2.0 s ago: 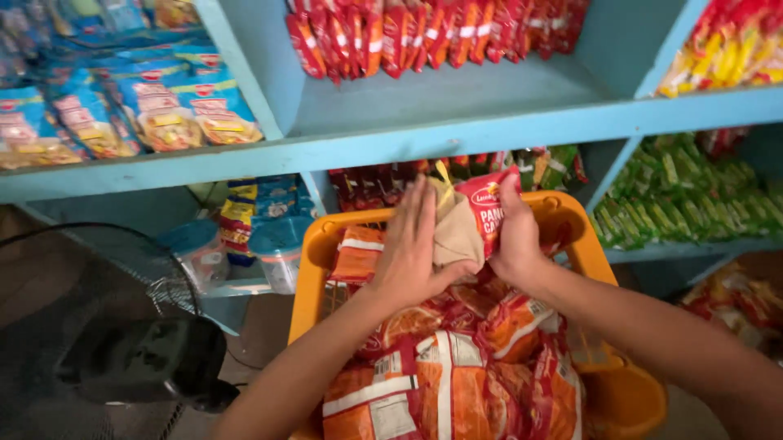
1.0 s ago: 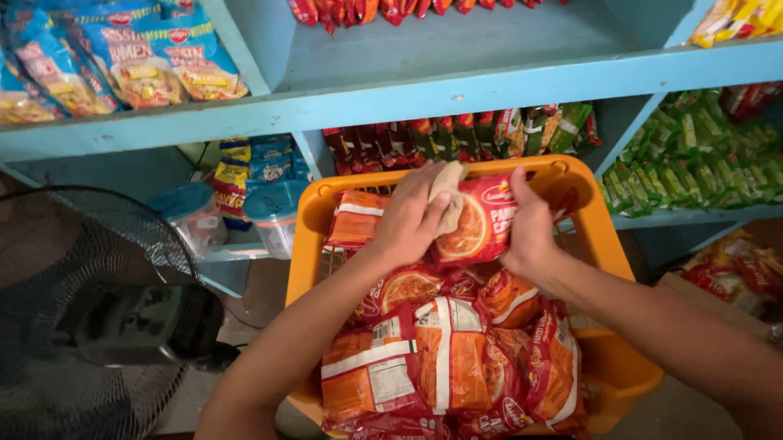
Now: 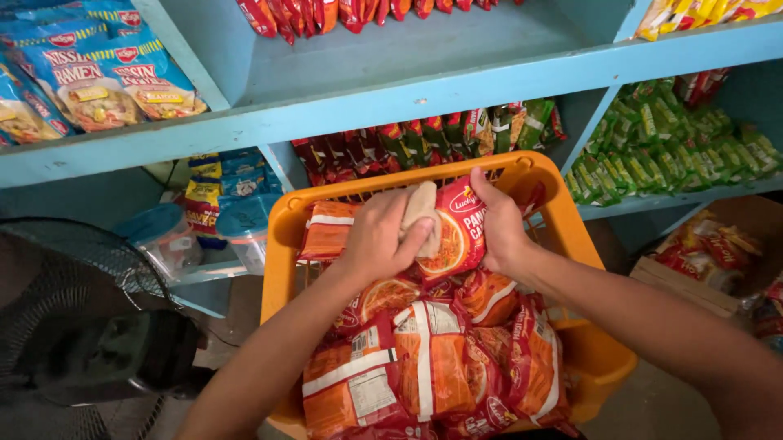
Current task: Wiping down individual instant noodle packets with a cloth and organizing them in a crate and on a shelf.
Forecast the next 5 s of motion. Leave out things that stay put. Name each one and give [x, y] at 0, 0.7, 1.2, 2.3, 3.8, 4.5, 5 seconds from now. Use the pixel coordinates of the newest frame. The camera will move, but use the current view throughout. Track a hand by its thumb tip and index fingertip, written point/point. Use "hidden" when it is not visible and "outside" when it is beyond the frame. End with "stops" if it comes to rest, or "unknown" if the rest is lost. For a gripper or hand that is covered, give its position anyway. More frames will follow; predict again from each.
red and orange noodle packet: [453, 231] [447, 237] [441, 193] [456, 206] [447, 256] [470, 209] [458, 218]
beige cloth with yellow trim: [421, 216] [406, 214] [400, 210] [423, 211] [418, 236] [468, 236] [418, 221]
left hand: [432, 223]/[423, 188] [415, 201]/[418, 203] [410, 211]/[399, 184] [440, 219]/[433, 170] [429, 221]/[438, 241] [475, 253]/[494, 214] [419, 204]/[426, 211]
right hand: [478, 170]/[456, 196] [476, 170]/[456, 202] [507, 135]/[478, 158] [491, 152]/[466, 170] [430, 236]/[455, 264] [509, 168]/[486, 180] [503, 167]/[480, 180]

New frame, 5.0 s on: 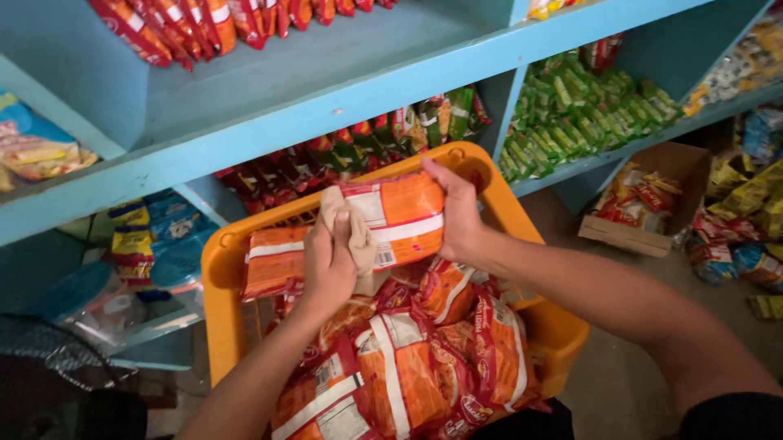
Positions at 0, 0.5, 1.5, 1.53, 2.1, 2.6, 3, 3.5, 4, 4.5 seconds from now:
red and orange noodle packet: [394, 221] [400, 223] [402, 200] [404, 199] [410, 194] [387, 211] [396, 212] [380, 250] [386, 254] [387, 243]
beige cloth with yellow trim: [350, 232] [369, 231] [392, 236] [395, 235] [384, 231] [367, 246] [396, 265] [336, 226] [364, 253] [357, 248]
left hand: [348, 215]/[358, 221] [378, 227]/[348, 177] [391, 231]/[375, 185] [392, 230]/[381, 186] [370, 217]/[374, 183] [404, 240]/[407, 209] [406, 265]/[404, 212] [340, 214]/[334, 177] [376, 254]/[370, 234] [377, 255]/[359, 207]
right hand: [428, 163]/[409, 179] [424, 164]/[409, 182] [433, 154]/[408, 166] [431, 155]/[407, 168] [445, 141]/[413, 157] [427, 176]/[407, 194] [428, 170]/[410, 187] [388, 201]/[393, 236] [374, 218]/[389, 258] [382, 197]/[399, 236]

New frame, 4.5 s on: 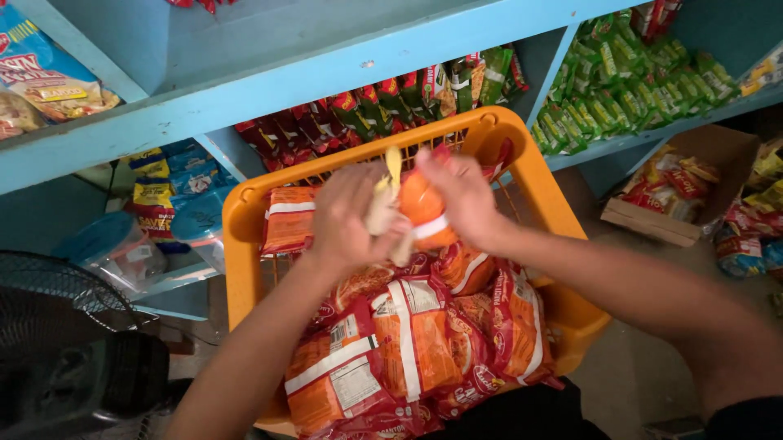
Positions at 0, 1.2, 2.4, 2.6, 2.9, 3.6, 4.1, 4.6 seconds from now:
red and orange noodle packet: [421, 210] [411, 207] [418, 178] [428, 181] [420, 208] [420, 199] [423, 191] [416, 202]
beige cloth with yellow trim: [387, 214] [365, 194] [418, 192] [422, 202] [398, 211] [406, 219] [393, 223] [400, 224]
left hand: [408, 223]/[391, 169] [359, 165]/[372, 179] [446, 229]/[447, 194] [433, 218]/[430, 178] [401, 203]/[400, 187] [418, 213]/[409, 196] [396, 211]/[389, 197] [407, 213]/[403, 207]
right hand: [420, 160]/[434, 204] [434, 144]/[430, 174] [446, 140]/[431, 161] [439, 141]/[428, 167] [431, 147]/[424, 176] [432, 144]/[428, 174] [443, 133]/[433, 159] [432, 147]/[426, 179]

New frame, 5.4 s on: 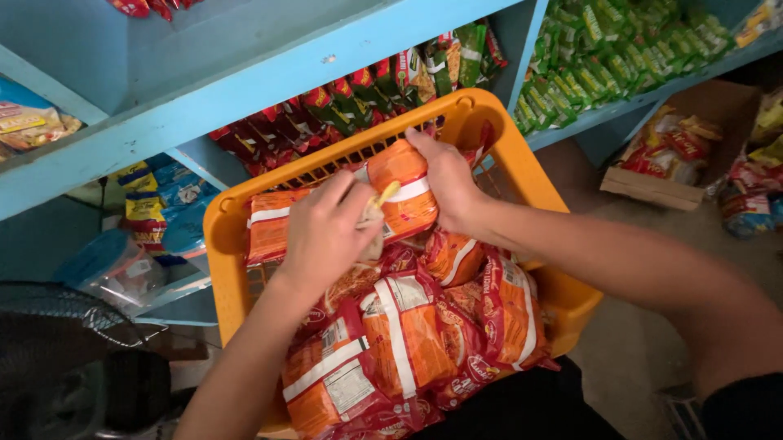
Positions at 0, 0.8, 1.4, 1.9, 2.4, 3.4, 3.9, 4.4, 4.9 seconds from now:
red and orange noodle packet: [399, 192] [408, 173] [394, 224] [410, 186] [400, 163] [405, 186] [395, 185] [404, 172] [402, 176]
beige cloth with yellow trim: [369, 224] [410, 207] [343, 202] [393, 204] [412, 203] [355, 197] [325, 185] [346, 209] [347, 207]
left hand: [374, 206]/[368, 195] [435, 238]/[403, 155] [325, 173]/[349, 170] [417, 217]/[383, 165] [435, 241]/[417, 179] [346, 187]/[345, 158] [329, 184]/[333, 171] [361, 193]/[357, 209] [363, 203]/[344, 199]
right hand: [410, 131]/[404, 157] [398, 152]/[384, 173] [378, 214]/[415, 242] [407, 148]/[408, 190] [418, 127]/[404, 160] [431, 129]/[419, 162] [436, 127]/[424, 130] [443, 104]/[429, 122] [438, 109]/[436, 138]

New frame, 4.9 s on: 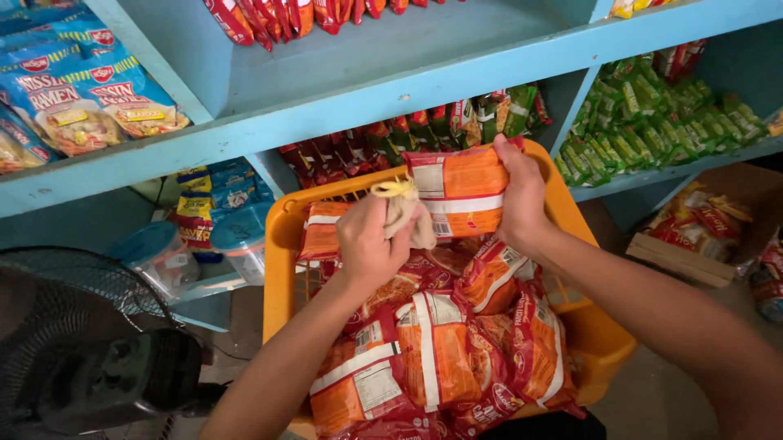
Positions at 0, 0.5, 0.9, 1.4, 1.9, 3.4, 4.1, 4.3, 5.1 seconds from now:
red and orange noodle packet: [456, 193] [456, 217] [438, 201] [435, 212] [444, 208] [438, 180] [447, 151] [448, 164] [427, 201]
beige cloth with yellow trim: [405, 214] [437, 207] [422, 166] [410, 169] [412, 187] [383, 167] [383, 184] [414, 169] [402, 173]
left hand: [421, 212]/[403, 207] [441, 207]/[437, 156] [428, 162]/[418, 132] [422, 183]/[403, 165] [436, 217]/[405, 176] [400, 193]/[386, 150] [400, 176]/[391, 162] [444, 211]/[410, 150] [412, 187]/[391, 135]
right hand: [497, 138]/[491, 163] [459, 171]/[457, 204] [443, 146]/[436, 164] [432, 143]/[422, 160] [440, 152]/[446, 180] [489, 121]/[465, 170] [520, 84]/[486, 122] [500, 110]/[468, 137] [452, 133]/[436, 170]

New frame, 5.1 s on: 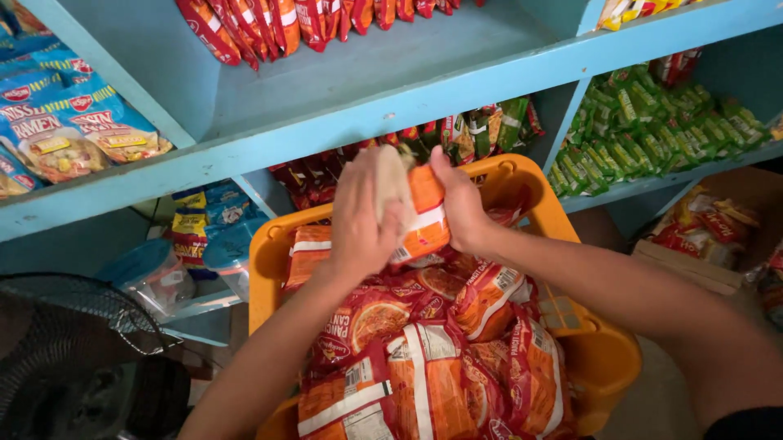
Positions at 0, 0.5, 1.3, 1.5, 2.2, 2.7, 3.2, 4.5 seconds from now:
red and orange noodle packet: [420, 216] [419, 219] [375, 161] [377, 166] [398, 197] [420, 242] [417, 231] [399, 219]
beige cloth with yellow trim: [391, 189] [386, 202] [354, 198] [358, 202] [430, 223] [385, 216] [377, 223] [344, 201]
left hand: [401, 204]/[379, 152] [398, 203]/[397, 185] [353, 183]/[358, 180] [370, 198]/[369, 198] [458, 245]/[422, 168] [398, 225]/[404, 192] [401, 219]/[385, 204] [363, 209]/[345, 179]
right hand: [441, 148]/[427, 185] [436, 149]/[426, 193] [429, 135]/[412, 145] [426, 142]/[417, 142] [440, 151]/[418, 182] [411, 188]/[432, 228] [434, 178]/[423, 194] [420, 157]/[407, 175]

